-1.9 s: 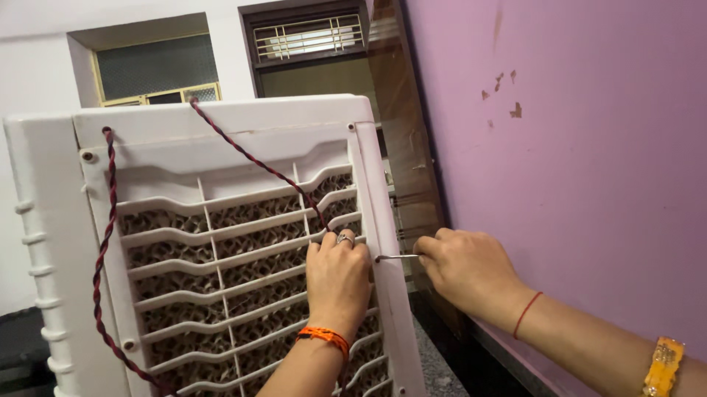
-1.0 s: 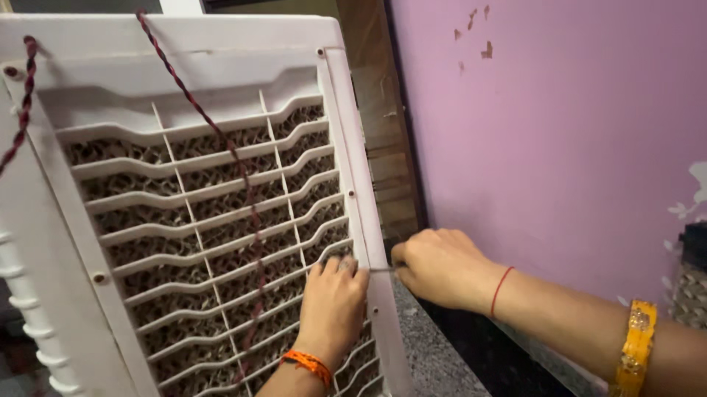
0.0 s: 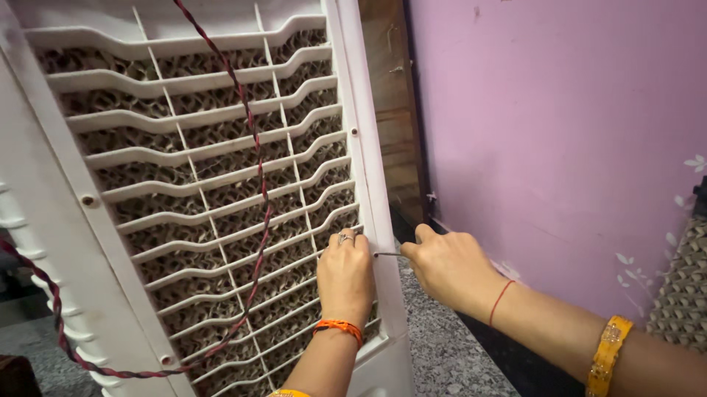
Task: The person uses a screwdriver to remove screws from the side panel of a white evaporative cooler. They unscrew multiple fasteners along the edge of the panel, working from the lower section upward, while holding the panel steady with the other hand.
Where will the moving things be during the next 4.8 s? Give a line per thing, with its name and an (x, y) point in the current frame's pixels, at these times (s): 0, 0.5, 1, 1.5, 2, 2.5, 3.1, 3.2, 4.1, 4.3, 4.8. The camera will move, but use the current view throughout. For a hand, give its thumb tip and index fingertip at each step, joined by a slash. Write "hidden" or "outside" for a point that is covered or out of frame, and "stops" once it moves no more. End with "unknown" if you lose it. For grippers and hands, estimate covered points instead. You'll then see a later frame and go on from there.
screwdriver with black handle: (400, 255) (403, 254) (413, 255) (408, 265) (404, 266) (403, 272) (399, 264) (401, 266) (400, 267) (394, 261) (390, 257)
left hand: (358, 255)/(360, 250) (368, 259)/(364, 249) (362, 255)/(362, 249) (361, 256)/(361, 251) (361, 260)/(366, 246) (392, 257)/(400, 261) (392, 252)/(402, 258) (396, 257)/(405, 267) (362, 253)/(363, 246) (367, 250)/(364, 247) (361, 253)/(363, 248)
right hand: (417, 262)/(413, 256) (419, 265)/(419, 262) (417, 259)/(412, 252) (413, 271)/(412, 262) (409, 277)/(409, 270) (412, 268)/(410, 269) (406, 270)/(416, 272) (405, 262)/(403, 280) (408, 266)/(395, 275) (394, 264)/(395, 284) (404, 269)/(398, 260)

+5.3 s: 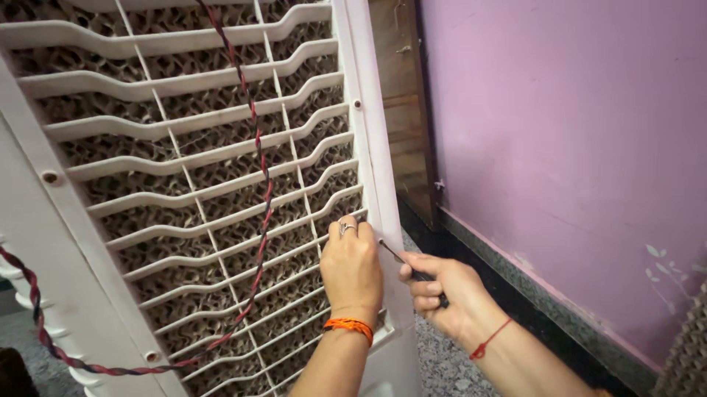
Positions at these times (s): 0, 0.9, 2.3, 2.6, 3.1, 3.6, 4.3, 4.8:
screwdriver with black handle: (413, 271) (390, 251) (103, 177) (82, 175) (84, 185) (114, 154) (23, 146) (23, 166)
left hand: (366, 243)/(366, 239) (363, 247)/(365, 240) (17, 202)/(8, 185) (32, 206)/(5, 144) (43, 219)/outside (64, 195)/outside (81, 190)/outside (104, 206)/outside
right hand: (416, 258)/(400, 254) (412, 271)/(399, 254) (104, 181)/(120, 167) (95, 191)/(114, 174) (101, 201)/(103, 179) (146, 138)/(129, 129) (58, 117)/(70, 118) (41, 137)/(42, 121)

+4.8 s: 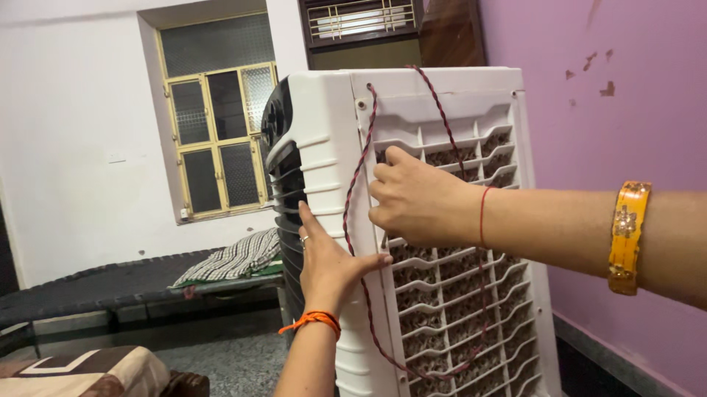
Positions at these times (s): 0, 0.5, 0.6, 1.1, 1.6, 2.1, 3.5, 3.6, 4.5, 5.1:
screwdriver with black handle: (386, 235) (390, 232) (392, 233) (403, 232) (391, 234) (400, 243) (404, 247) (406, 248) (422, 219) (396, 225)
right hand: (400, 220)/(403, 211) (410, 219)/(415, 217) (411, 219)/(418, 218) (415, 226)/(431, 218) (404, 230)/(414, 216) (407, 239)/(422, 245) (425, 255)/(429, 258) (417, 251)/(426, 254) (424, 222)/(438, 216) (404, 223)/(420, 214)

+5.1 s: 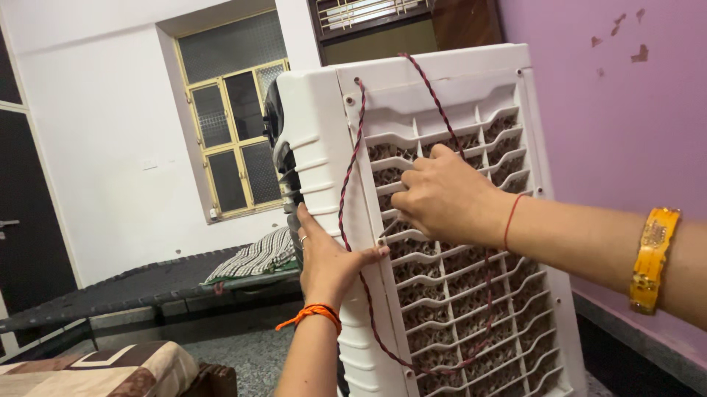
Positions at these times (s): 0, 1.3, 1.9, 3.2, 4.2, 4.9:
screwdriver with black handle: (394, 222) (410, 204) (383, 246) (375, 243) (371, 252) (373, 268)
left hand: (385, 253)/(296, 206) (383, 268)/(291, 206) (385, 257)/(287, 207) (385, 260)/(292, 208) (386, 264)/(292, 208) (380, 266)/(294, 209)
right hand: (402, 219)/(418, 209) (404, 217)/(430, 223) (381, 249)/(388, 243) (381, 250)/(395, 243) (383, 257)/(390, 247) (392, 251)/(395, 247)

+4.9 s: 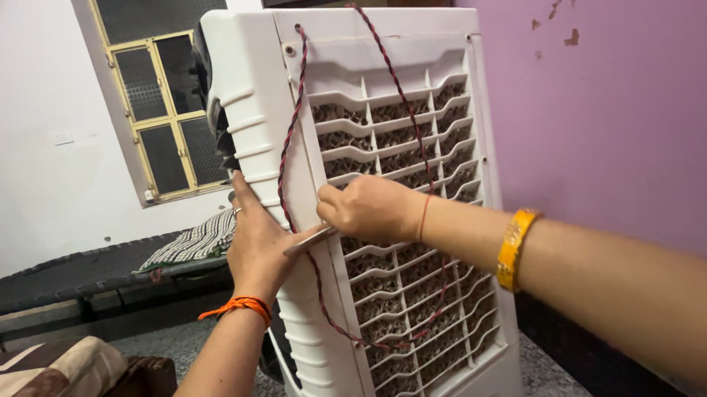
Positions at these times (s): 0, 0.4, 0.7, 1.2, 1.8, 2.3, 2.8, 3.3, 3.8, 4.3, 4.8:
screwdriver with black handle: (320, 234) (320, 200) (326, 197) (315, 223) (317, 210) (319, 205) (319, 219) (320, 211) (314, 223) (311, 200) (316, 232)
right hand: (340, 215)/(343, 210) (329, 213)/(341, 201) (322, 209)/(341, 209) (338, 217)/(340, 210) (327, 222)/(337, 207) (329, 214)/(341, 210) (332, 228)/(336, 206) (324, 220)/(338, 211) (330, 218)/(335, 206) (331, 212)/(339, 209) (335, 218)/(341, 209)

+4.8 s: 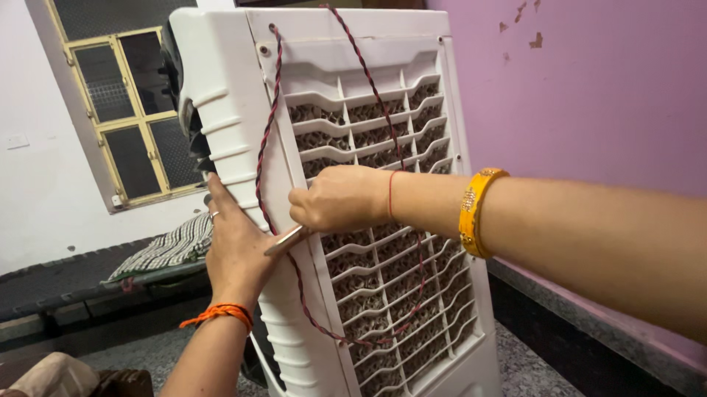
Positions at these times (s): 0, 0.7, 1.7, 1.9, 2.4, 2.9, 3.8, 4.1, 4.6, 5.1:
screwdriver with black handle: (295, 233) (291, 224) (291, 230) (299, 200) (290, 182) (292, 204) (289, 204) (283, 217) (291, 221) (303, 218)
right hand: (314, 219)/(319, 209) (315, 221)/(314, 210) (310, 225)/(314, 211) (305, 217)/(323, 208) (313, 202)/(316, 197) (309, 213)/(313, 206) (303, 218)/(317, 213) (311, 219)/(314, 217) (308, 216)/(312, 210) (311, 228)/(323, 209)

